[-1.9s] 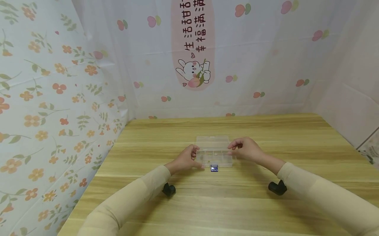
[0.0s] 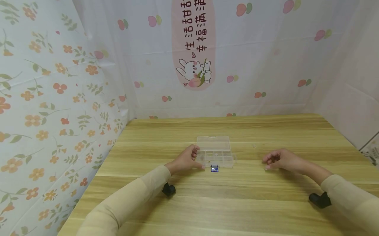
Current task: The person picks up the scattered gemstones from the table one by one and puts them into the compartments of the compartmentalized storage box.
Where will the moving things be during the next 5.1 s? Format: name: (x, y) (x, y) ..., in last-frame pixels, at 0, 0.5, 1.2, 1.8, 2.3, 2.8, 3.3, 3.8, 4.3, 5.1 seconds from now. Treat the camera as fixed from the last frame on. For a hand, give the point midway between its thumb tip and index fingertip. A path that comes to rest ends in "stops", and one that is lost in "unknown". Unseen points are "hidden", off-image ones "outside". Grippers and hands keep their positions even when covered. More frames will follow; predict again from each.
small clear gemstone: (265, 168) (265, 168) (264, 168) (264, 168) (261, 166) (255, 162) (247, 159) (239, 156) (229, 155) (221, 156)
right hand: (267, 166) (267, 169) (267, 170) (267, 171) (263, 166) (257, 162) (249, 159) (241, 156) (232, 155) (224, 158)

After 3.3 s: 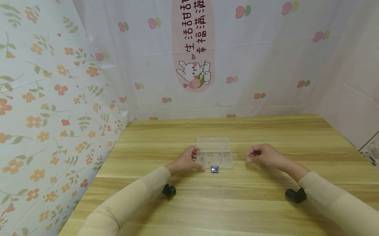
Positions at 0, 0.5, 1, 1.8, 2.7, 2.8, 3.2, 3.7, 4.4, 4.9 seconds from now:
small clear gemstone: (247, 160) (239, 157) (229, 155) (221, 156) (217, 158) (217, 158) (217, 158) hidden hidden hidden
right hand: (249, 159) (241, 156) (232, 156) (224, 159) (220, 161) (220, 161) (220, 161) (221, 161) (225, 156) (239, 148)

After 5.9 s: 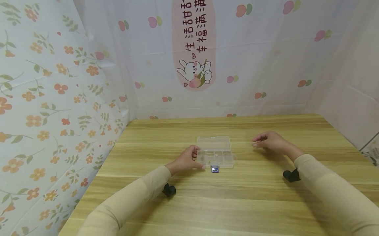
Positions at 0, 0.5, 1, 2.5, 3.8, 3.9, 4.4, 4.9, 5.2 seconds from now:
small clear gemstone: (254, 146) (254, 146) (254, 146) (254, 148) (242, 150) (240, 151) (232, 154) (228, 156) (226, 156)
right hand: (256, 144) (257, 146) (256, 146) (256, 148) (244, 151) (242, 151) (236, 155) (231, 158) (229, 159)

